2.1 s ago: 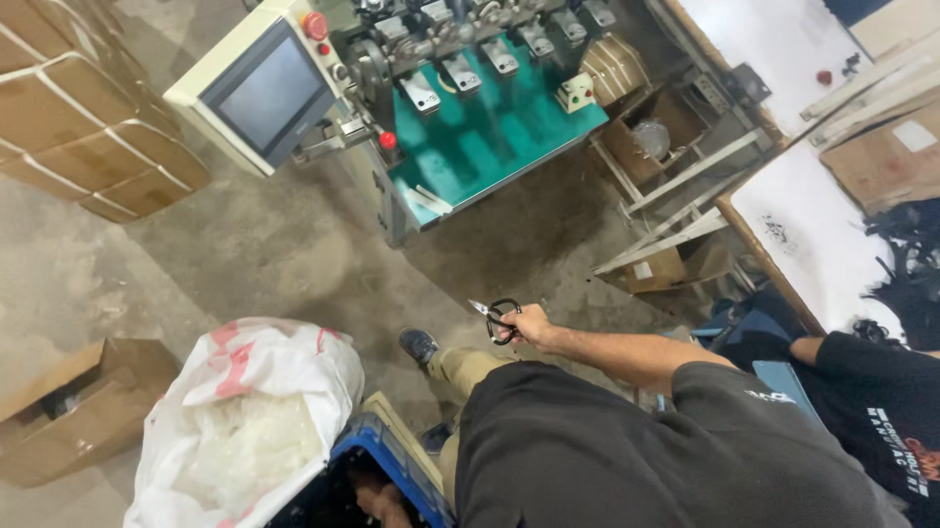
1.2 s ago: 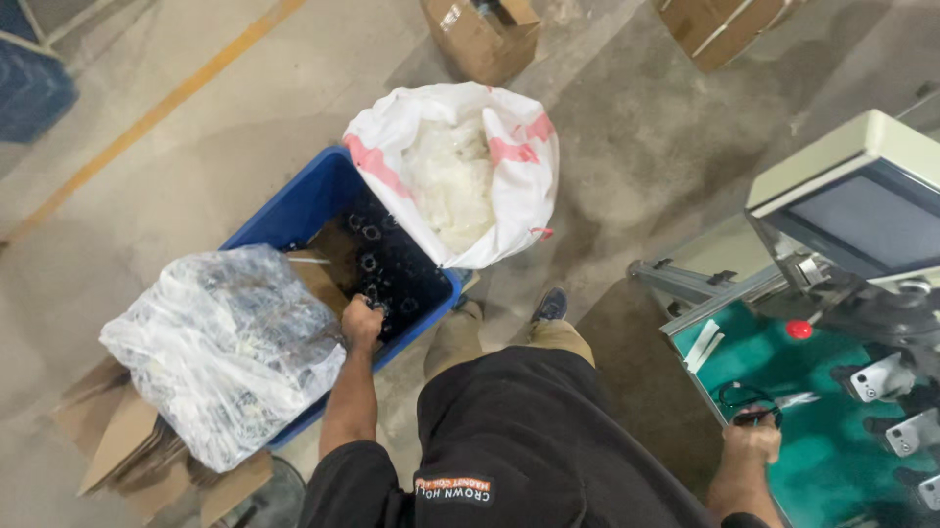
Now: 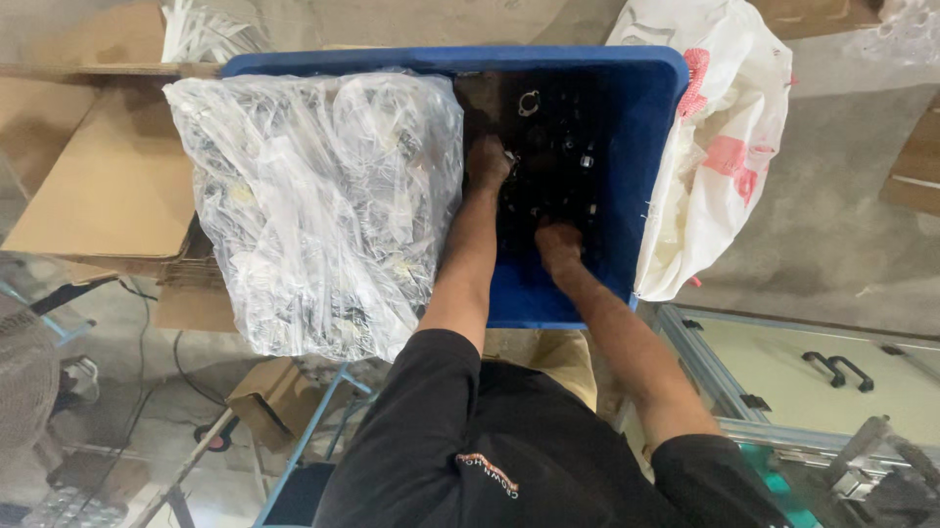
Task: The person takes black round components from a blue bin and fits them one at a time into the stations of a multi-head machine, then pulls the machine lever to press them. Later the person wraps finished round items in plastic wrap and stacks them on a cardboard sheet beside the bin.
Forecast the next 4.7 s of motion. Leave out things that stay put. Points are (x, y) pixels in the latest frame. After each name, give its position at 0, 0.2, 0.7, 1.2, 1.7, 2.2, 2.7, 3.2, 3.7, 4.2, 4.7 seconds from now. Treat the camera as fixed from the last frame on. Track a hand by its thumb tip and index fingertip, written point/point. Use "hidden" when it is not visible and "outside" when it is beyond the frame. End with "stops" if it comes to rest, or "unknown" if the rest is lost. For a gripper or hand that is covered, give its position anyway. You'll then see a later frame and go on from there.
black round stator core: hidden hidden hidden hidden hidden hidden (664, 392) outside outside outside outside
black round stator core: hidden hidden hidden hidden hidden hidden (508, 141) (638, 289) (660, 466) (714, 483) (720, 479)
left hand: (516, 144)/(504, 125) (519, 142)/(507, 121) (524, 150)/(514, 123) (523, 135)/(514, 149) (532, 158)/(524, 144) (527, 153)/(527, 136) (546, 124)/(556, 127) (686, 313)/(702, 324) (686, 509)/(687, 496) (726, 527)/(741, 510) outside/(763, 520)
right hand: (545, 230)/(543, 214) (537, 202)/(546, 181) (529, 161)/(543, 161) (511, 250)/(511, 216) (518, 248)/(510, 223) (519, 255)/(529, 250) (616, 336)/(600, 323) (677, 513)/(668, 496) outside outside outside

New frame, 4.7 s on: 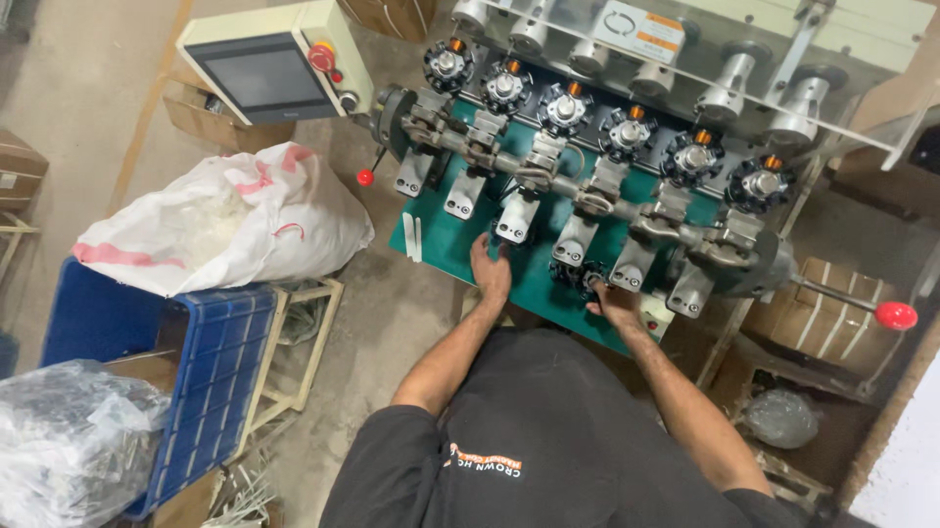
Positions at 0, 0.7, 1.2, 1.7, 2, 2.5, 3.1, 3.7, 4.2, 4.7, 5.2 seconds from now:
black round stator core: (590, 282) (673, 308) (684, 308) stops
black round stator core: (567, 270) (567, 270) (567, 270) (576, 269) (575, 317) (623, 282) stops
black round stator core: (502, 239) (502, 239) (502, 239) (502, 239) (502, 239) (502, 239) (508, 231) (543, 294) (570, 259) stops
black round stator core: hidden hidden hidden hidden hidden hidden hidden (525, 236) (522, 235) (519, 235) (501, 248)
left hand: (507, 232)/(485, 218) (646, 279)/(683, 304) (663, 277)/(697, 299) (589, 297)/(608, 253) (598, 285)/(588, 309) (612, 248)/(647, 271) (525, 234)/(504, 211) (539, 262)/(561, 277) (561, 226)/(596, 246) (539, 258)/(553, 220) (484, 217)/(512, 233)
right hand: (588, 274)/(597, 274) (655, 332)/(653, 326) (665, 328)/(659, 324) (612, 329)/(615, 301) (584, 330)/(576, 321) (612, 301)/(607, 296) (567, 305)/(557, 303) (559, 309)/(554, 308) (565, 281)/(559, 276) (569, 318)/(561, 316) (506, 265)/(504, 266)

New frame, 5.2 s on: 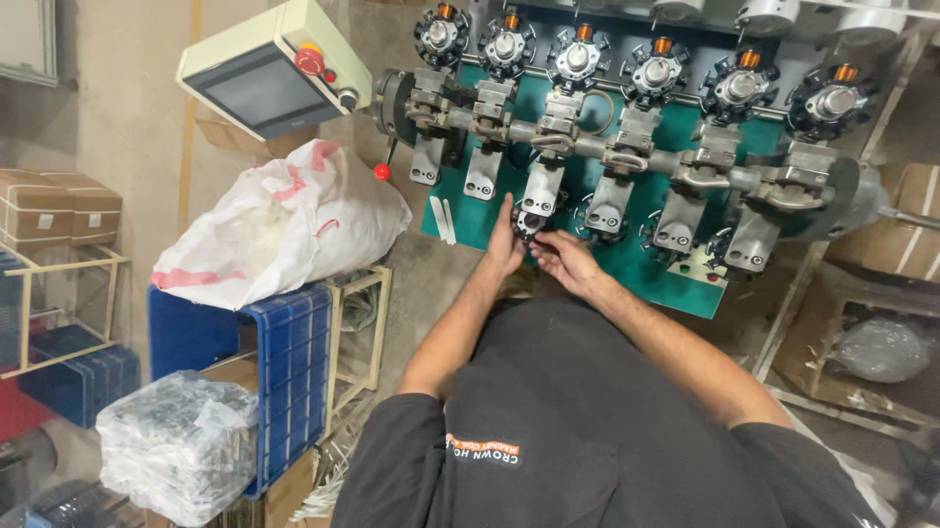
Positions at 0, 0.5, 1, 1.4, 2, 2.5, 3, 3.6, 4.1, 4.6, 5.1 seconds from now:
black round stator core: (532, 217) (549, 208) stops
black round stator core: hidden hidden (595, 231) (605, 247) (512, 259) (496, 193) stops
black round stator core: hidden hidden hidden hidden hidden hidden hidden (534, 206) (531, 235) (443, 175) (450, 172)
left hand: (510, 186)/(542, 198) (544, 178)/(583, 199) (606, 237)/(602, 220) (613, 267)/(612, 227) (483, 275)/(507, 230) (487, 157)/(525, 171) (495, 158)/(531, 167) (570, 193)/(562, 185) (532, 200)/(539, 202) (427, 157)/(470, 160) (449, 146)/(482, 159)
right hand: (541, 233)/(539, 234) (554, 235)/(550, 231) (645, 303)/(634, 297) (630, 275)/(638, 255) (518, 259)/(517, 264) (510, 212)/(507, 208) (503, 212)/(497, 210) (634, 291)/(626, 287) (563, 240)/(549, 249) (452, 198)/(452, 198) (455, 197)/(448, 198)

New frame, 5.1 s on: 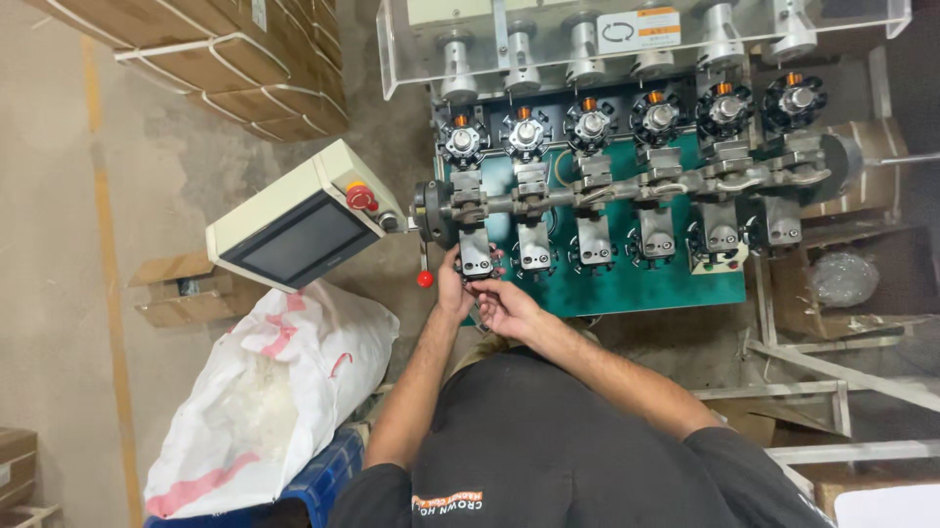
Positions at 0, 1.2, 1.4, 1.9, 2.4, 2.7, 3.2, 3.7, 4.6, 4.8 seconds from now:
roll of masking tape: (570, 169) (570, 169) (570, 169) (570, 169) (570, 169) (570, 169) (547, 229) (525, 290) (533, 369) (521, 362)
black round stator core: (479, 263) (453, 147) stops
short lever with red knob: (425, 279) (412, 260) (413, 267) (431, 270) (426, 285) stops
left hand: (458, 241)/(492, 242) (402, 248)/(406, 249) (397, 255)/(405, 246) (396, 251)/(405, 244) (460, 350)/(457, 355) (474, 383)/(479, 389) (458, 352)/(461, 341) (486, 277)/(507, 294) (535, 341)/(536, 342) (525, 299)/(516, 301)
right hand: (476, 286)/(469, 289) (878, 185)/(929, 166) (858, 203)/(897, 207) (778, 162)/(787, 146) (703, 271)/(722, 259) (678, 266)/(694, 257) (556, 213)/(564, 198) (531, 306)/(533, 298) (543, 356)/(543, 346) (526, 331)/(529, 332)

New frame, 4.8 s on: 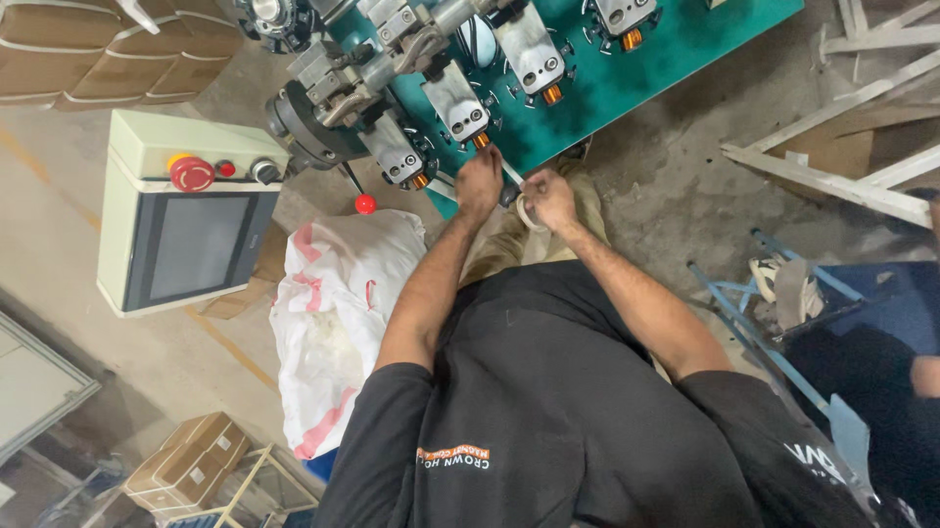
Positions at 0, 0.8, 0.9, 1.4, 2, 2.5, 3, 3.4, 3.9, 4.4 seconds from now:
roll of masking tape: (532, 213) (540, 208) (534, 208) (526, 212) (524, 209) (523, 209) (520, 213) (510, 217) (507, 222) (503, 224)
left hand: (501, 145)/(494, 151) (467, 130)/(456, 135) (491, 149)/(480, 152) (478, 141)/(449, 136) (497, 168)/(488, 168) (500, 164)/(483, 157) (495, 173)/(476, 168) (473, 161)/(463, 160) (508, 201)/(496, 208) (456, 150)/(443, 158)
right hand: (521, 180)/(525, 177) (524, 176)/(521, 178) (526, 184)/(515, 180) (509, 177)/(508, 178) (518, 198)/(519, 176) (504, 188)/(510, 185) (510, 189)/(505, 185) (494, 190)/(493, 193) (492, 203)/(484, 190) (488, 187)/(488, 191)

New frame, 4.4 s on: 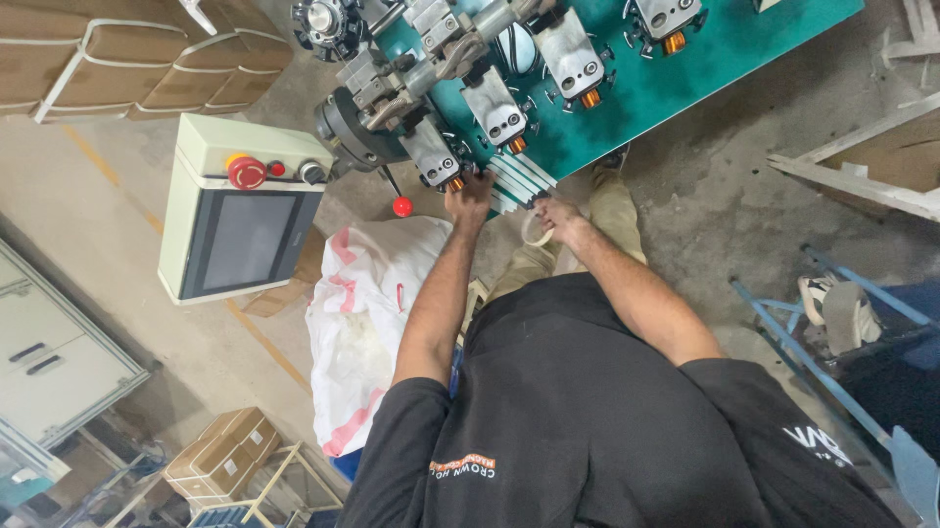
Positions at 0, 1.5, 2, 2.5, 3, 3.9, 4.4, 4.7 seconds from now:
black-handled scissors: (515, 48) (515, 48) (553, 82) (599, 182) outside outside outside outside
roll of masking tape: (538, 230) (625, 41) stops
left hand: (493, 156)/(480, 163) (433, 300)/(419, 307) (465, 240)/(463, 232) outside/(635, 485) (687, 174)/(700, 163) outside outside outside
right hand: (523, 193)/(524, 197) (519, 100)/(518, 62) (529, 89)/(537, 72) (609, 185)/(617, 191) outside outside outside outside

